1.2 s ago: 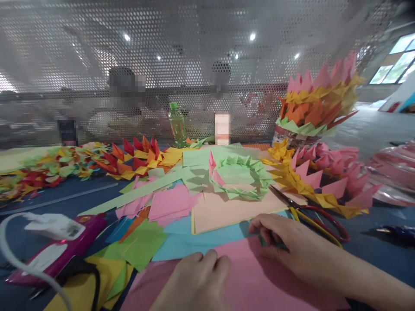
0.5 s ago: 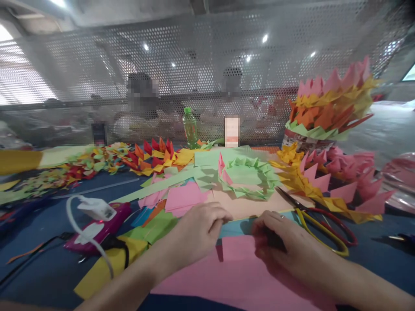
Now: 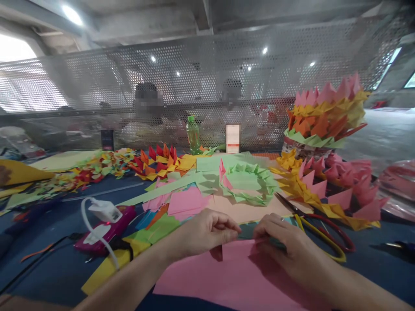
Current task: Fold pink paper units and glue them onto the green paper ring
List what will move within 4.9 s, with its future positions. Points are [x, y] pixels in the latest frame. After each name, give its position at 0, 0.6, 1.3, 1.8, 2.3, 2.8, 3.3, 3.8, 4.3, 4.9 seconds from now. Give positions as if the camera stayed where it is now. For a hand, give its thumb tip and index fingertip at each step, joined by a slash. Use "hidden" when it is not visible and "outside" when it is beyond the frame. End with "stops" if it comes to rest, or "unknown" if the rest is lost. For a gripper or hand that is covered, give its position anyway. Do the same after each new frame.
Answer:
small pink folding paper: [239, 251] [241, 252] [239, 263] [245, 255] [249, 253] [248, 247] [246, 242] [243, 235] stops
left hand: [242, 235]/[241, 236] [245, 242]/[245, 239] [250, 265]/[246, 252] [248, 255]/[251, 237] [241, 250]/[246, 230] [243, 248]/[251, 228] [234, 237]/[249, 236] [236, 248]/[247, 239] [234, 248]/[248, 237] [243, 250]/[247, 236]
right hand: [262, 239]/[261, 247] [262, 236]/[258, 244] [267, 246]/[252, 248] [266, 248]/[255, 256] [260, 259]/[259, 265] [262, 255]/[260, 266] [266, 251]/[255, 261] [250, 254]/[251, 263] [253, 248]/[255, 256] [252, 249]/[255, 254]

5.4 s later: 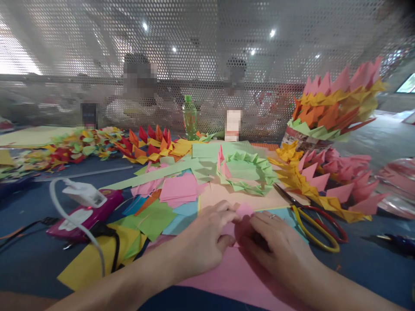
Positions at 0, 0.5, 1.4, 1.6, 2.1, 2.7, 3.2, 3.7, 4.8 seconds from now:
left hand: [232, 237]/[246, 226] [241, 241]/[244, 225] [241, 243]/[246, 225] [236, 242]/[245, 226] [232, 242]/[245, 224] [239, 243]/[241, 223] [228, 243]/[242, 226] [230, 238]/[242, 227] [239, 242]/[246, 253]
right hand: [247, 238]/[249, 243] [246, 241]/[250, 244] [255, 240]/[250, 238] [262, 241]/[254, 234] [263, 240]/[254, 235] [256, 238]/[252, 234] [264, 238]/[255, 233] [257, 228]/[256, 231] [270, 245]/[252, 252]

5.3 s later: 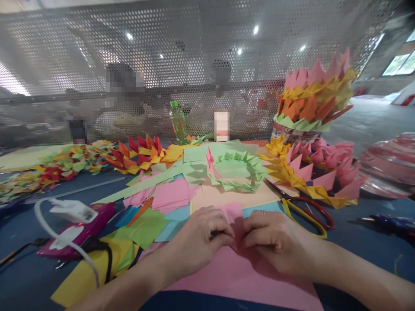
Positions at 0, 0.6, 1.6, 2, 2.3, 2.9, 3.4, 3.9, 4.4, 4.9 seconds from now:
small pink folding paper: [236, 224] [236, 222] [235, 221] [234, 221] [234, 221] [231, 221] [233, 221] [226, 221] stops
left hand: [232, 240]/[234, 246] [227, 238]/[228, 241] [225, 240]/[227, 241] [223, 237]/[225, 234] [225, 239]/[225, 236] [225, 237]/[216, 240] [216, 234]/[225, 240] [229, 276]/[234, 270] [230, 277]/[234, 270] [226, 278]/[237, 261]
right hand: [254, 245]/[241, 259] [258, 251]/[249, 264] [260, 271]/[248, 270] [262, 271]/[247, 271] [255, 260]/[240, 263] [257, 264]/[246, 270] [258, 267]/[243, 269] [240, 234]/[240, 237] [236, 232]/[244, 237] [236, 232]/[244, 237]

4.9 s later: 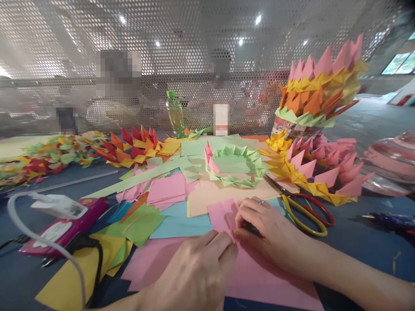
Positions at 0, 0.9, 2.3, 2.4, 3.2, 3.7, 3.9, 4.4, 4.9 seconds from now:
small pink folding paper: [224, 217] [224, 217] [227, 216] [229, 216] [242, 214] [234, 226] [234, 224] [233, 231] [234, 222]
left hand: [224, 276]/[236, 259] [229, 277]/[241, 256] [227, 274]/[235, 268] [225, 270]/[235, 269] [231, 241]/[236, 234] [216, 228]/[219, 242] [216, 227]/[222, 235] [233, 244]/[226, 260] [231, 243]/[240, 246]
right hand: [235, 229]/[243, 234] [236, 230]/[243, 225] [238, 209]/[229, 190] [240, 208]/[229, 192] [253, 214]/[248, 220] [244, 236]/[243, 239] [250, 225]/[246, 234] [241, 251]/[245, 250] [252, 235]/[250, 240]

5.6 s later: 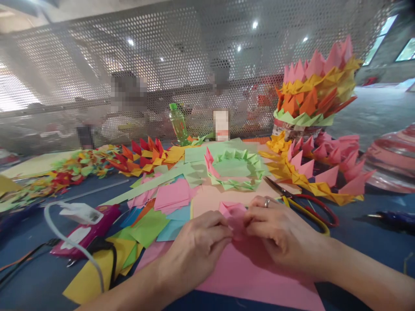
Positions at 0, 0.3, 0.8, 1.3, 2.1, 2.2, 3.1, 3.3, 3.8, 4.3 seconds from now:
left hand: [229, 233]/[235, 243] [224, 232]/[228, 244] [228, 229]/[226, 237] [225, 230]/[226, 236] [226, 230]/[226, 234] [226, 229]/[227, 232] [225, 255]/[228, 257] [221, 254]/[223, 255] [225, 258]/[237, 244] [233, 267]/[239, 249]
right hand: [260, 231]/[246, 243] [262, 233]/[247, 246] [265, 240]/[249, 252] [272, 244]/[258, 257] [257, 253]/[247, 258] [257, 253]/[247, 258] [259, 248]/[256, 263] [260, 249]/[258, 262] [260, 247]/[256, 260] [260, 228]/[247, 236]

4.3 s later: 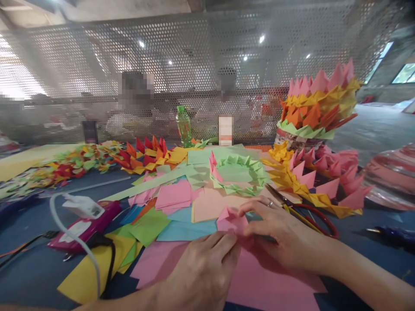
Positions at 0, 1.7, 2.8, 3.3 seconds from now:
left hand: [233, 272]/[239, 255] [229, 268]/[244, 245] [224, 267]/[235, 260] [225, 263]/[234, 272]
right hand: [261, 235]/[248, 242] [240, 229]/[246, 234] [248, 224]/[247, 223] [253, 224]/[248, 224]

